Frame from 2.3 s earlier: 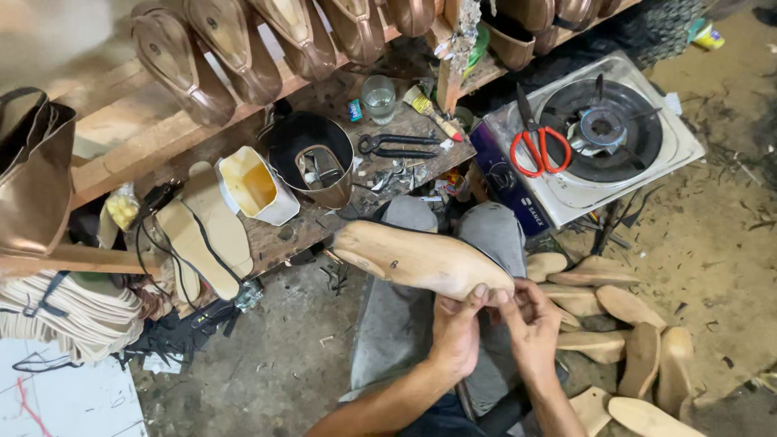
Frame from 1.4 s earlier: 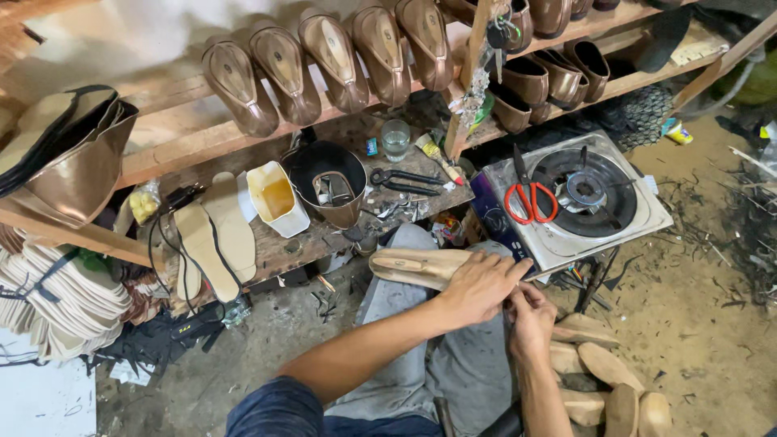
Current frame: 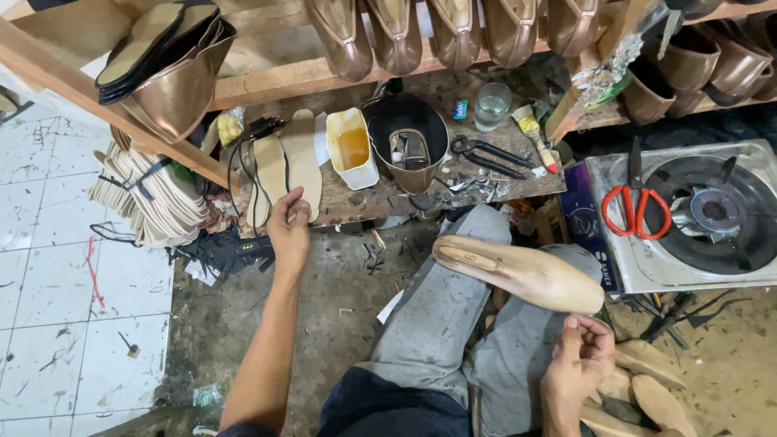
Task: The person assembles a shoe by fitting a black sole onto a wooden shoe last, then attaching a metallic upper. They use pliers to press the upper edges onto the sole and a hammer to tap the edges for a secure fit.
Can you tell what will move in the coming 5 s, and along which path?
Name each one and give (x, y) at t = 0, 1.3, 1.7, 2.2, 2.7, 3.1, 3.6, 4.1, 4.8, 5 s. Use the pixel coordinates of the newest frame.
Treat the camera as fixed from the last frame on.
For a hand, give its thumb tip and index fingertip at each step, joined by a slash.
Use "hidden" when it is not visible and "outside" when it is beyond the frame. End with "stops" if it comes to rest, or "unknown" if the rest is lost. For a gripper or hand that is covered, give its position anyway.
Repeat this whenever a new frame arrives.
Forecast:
metallic bronze shoe upper: (407, 140) (545, 299) (623, 250) outside (762, 227) (648, 195) (693, 156) outside (646, 196) (592, 233)
left hand: (305, 206)/(299, 189) (428, 279)/(443, 235) (530, 257)/(534, 238) (717, 183)/(718, 172) (715, 204)/(717, 197) (619, 180)/(621, 171) (634, 177)/(639, 173) (750, 200)/(745, 192) (627, 186)/(634, 175) (525, 216)/(530, 209)
right hand: (572, 322)/(577, 321) (632, 330)/(633, 298) (673, 364)/(643, 324) (502, 347)/(494, 337) (494, 342)/(488, 334) (498, 330)/(493, 324) (497, 337)/(493, 330) (493, 345)/(489, 339) (555, 328)/(538, 320) (707, 364)/(667, 315)

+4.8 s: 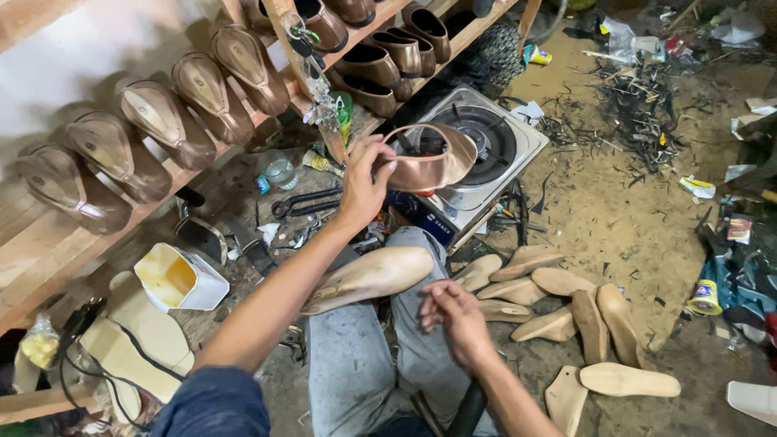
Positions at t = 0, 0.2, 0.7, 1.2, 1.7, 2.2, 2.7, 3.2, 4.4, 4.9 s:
wooden shoe last with insole: (369, 278) (369, 278) (369, 278) (369, 278) (369, 278) (372, 287) (382, 289) stops
metallic bronze shoe upper: (427, 158) (416, 206) (375, 235) (380, 276) (390, 278) (393, 282) (410, 281) stops
left hand: (393, 162)/(390, 154) (344, 228)/(341, 221) (270, 286)/(263, 263) (300, 321)/(295, 302) (317, 328)/(312, 309) (323, 325)/(316, 301) (349, 327)/(342, 296) (351, 334)/(340, 302) (356, 338)/(344, 303) (350, 336)/(342, 304)
right hand: (436, 287)/(423, 291) (518, 237)/(481, 224) (459, 197)/(439, 193) (437, 247)/(445, 253) (452, 252)/(461, 255) (466, 257)/(464, 262) (488, 254)/(489, 255) (480, 256)/(480, 258) stops

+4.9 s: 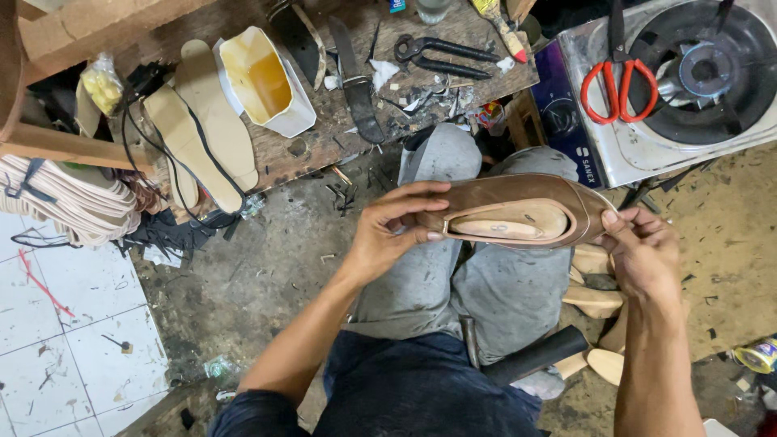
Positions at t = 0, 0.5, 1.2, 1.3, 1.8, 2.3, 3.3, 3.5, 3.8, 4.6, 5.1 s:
wooden shoe last with insole: (510, 221) (490, 217) (468, 204) (471, 205) (446, 157) (380, 148) (602, 208) (629, 257) (599, 275) (607, 239) (622, 158)
metallic bronze shoe upper: (516, 210) (497, 210) (479, 198) (475, 200) (443, 147) (377, 154) (569, 171) (584, 212) (569, 246) (582, 209) (595, 132)
black metal pliers: (443, 56) (443, 56) (443, 56) (443, 56) (443, 56) (429, 65) (706, 284) (653, 317) (662, 364) outside (626, 186)
left hand: (437, 238)/(446, 202) (392, 225)/(405, 198) (529, 283)/(544, 237) (550, 263)/(576, 219) (440, 147)/(428, 93) (356, 133)/(333, 93) (575, 178)/(593, 127) (588, 222)/(615, 185) (581, 277)/(629, 261) (605, 225)/(654, 194) (578, 139)/(638, 81)
right hand: (610, 212)/(612, 218) (587, 218)/(591, 225) (585, 214)/(581, 218) (589, 214)/(579, 217) (553, 84)/(531, 107) (441, 84)/(441, 77) (662, 282)/(652, 264) (626, 333)/(605, 296) (625, 369)/(606, 333) (658, 285)/(670, 295) (591, 191)/(618, 187)

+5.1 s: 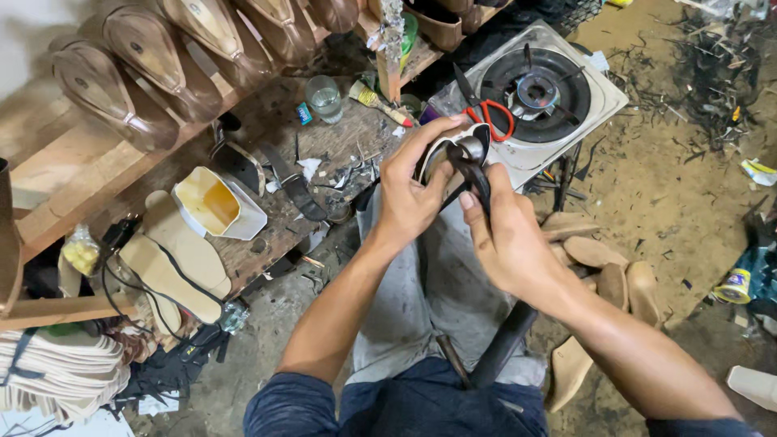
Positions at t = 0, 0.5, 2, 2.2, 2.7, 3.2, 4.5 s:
wooden shoe last with insole: (444, 168) (429, 170) (337, 235) (352, 222) (410, 238) (428, 236) (421, 242)
metallic bronze shoe upper: (449, 158) (432, 166) (337, 234) (373, 228) (421, 241) (441, 234) (437, 238)
black metal pliers: (477, 185) (503, 274) (334, 165) stops
left hand: (444, 167)/(454, 119) (436, 155)/(431, 118) (333, 226)/(306, 195) (395, 234)/(383, 211) (480, 260)/(490, 244) (376, 257)/(365, 224) (347, 270)/(364, 245)
right hand: (465, 197)/(482, 188) (491, 279)/(483, 266) (359, 138)/(348, 125) (468, 194)/(461, 186) (494, 261)/(493, 257) (519, 233)/(517, 229) (512, 238)/(510, 235)

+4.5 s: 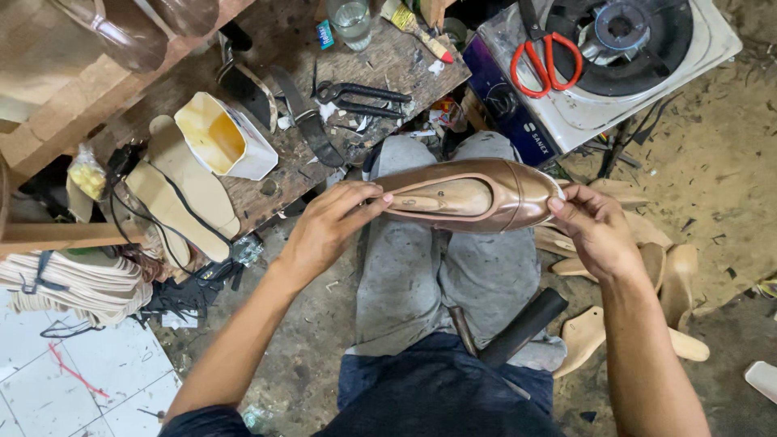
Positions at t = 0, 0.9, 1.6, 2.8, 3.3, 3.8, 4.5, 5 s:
wooden shoe last with insole: (452, 198) (455, 202) (463, 208) (419, 188) (343, 154) (333, 166) (460, 146) (486, 193)
metallic bronze shoe upper: (471, 195) (471, 199) (469, 202) (428, 192) (339, 150) (329, 163) (462, 141) (499, 202)
black metal pliers: (362, 100) (362, 100) (362, 100) (362, 100) (355, 93) (348, 87) (452, 176) (599, 302)
left hand: (365, 222)/(388, 197) (376, 219)/(375, 196) (386, 234)/(387, 197) (497, 225)/(516, 187) (329, 122)/(300, 81) (320, 149)/(294, 110) (464, 131)/(453, 77) (524, 222)/(543, 186)
right hand: (556, 203)/(554, 199) (562, 197)/(558, 196) (559, 194)/(543, 188) (533, 201)/(513, 199) (377, 82)/(377, 72) (351, 96)/(359, 87) outside (586, 328)/(559, 291)

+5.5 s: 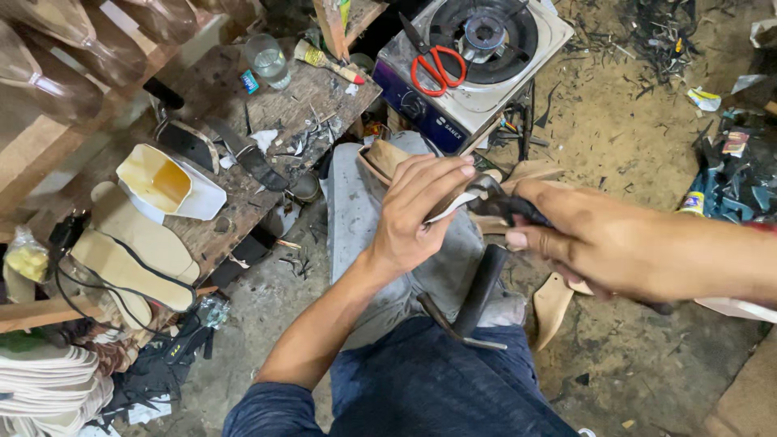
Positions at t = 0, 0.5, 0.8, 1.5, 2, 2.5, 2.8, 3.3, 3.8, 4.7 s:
wooden shoe last with insole: (407, 176) (401, 119) (393, 125) (393, 123) (398, 130) (393, 134) (394, 137) (383, 152) (399, 232) (408, 240)
metallic bronze shoe upper: (422, 188) (405, 109) (398, 111) (394, 109) (400, 111) (398, 112) (400, 122) (387, 141) (399, 229) (407, 237)
black metal pliers: (528, 216) (435, 125) (425, 138) (423, 98) (431, 108) (422, 120) (421, 146) (413, 150) (453, 198) (422, 184)
left hand: (455, 205)/(467, 169) (407, 120)/(407, 68) (394, 122)/(398, 75) (387, 95)/(395, 45) (391, 106)/(401, 59) (390, 106)/(402, 60) (390, 141)/(400, 77) (381, 104)/(392, 79) (392, 169)/(378, 139) (405, 203)/(404, 177)
right hand: (509, 240)/(519, 223) (432, 152)/(445, 138) (417, 153)/(429, 142) (425, 130)/(434, 114) (422, 139)/(429, 114) (415, 135)/(430, 116) (415, 161)/(431, 145) (421, 178)/(426, 160) (442, 204)/(442, 201) (425, 200)/(432, 189)

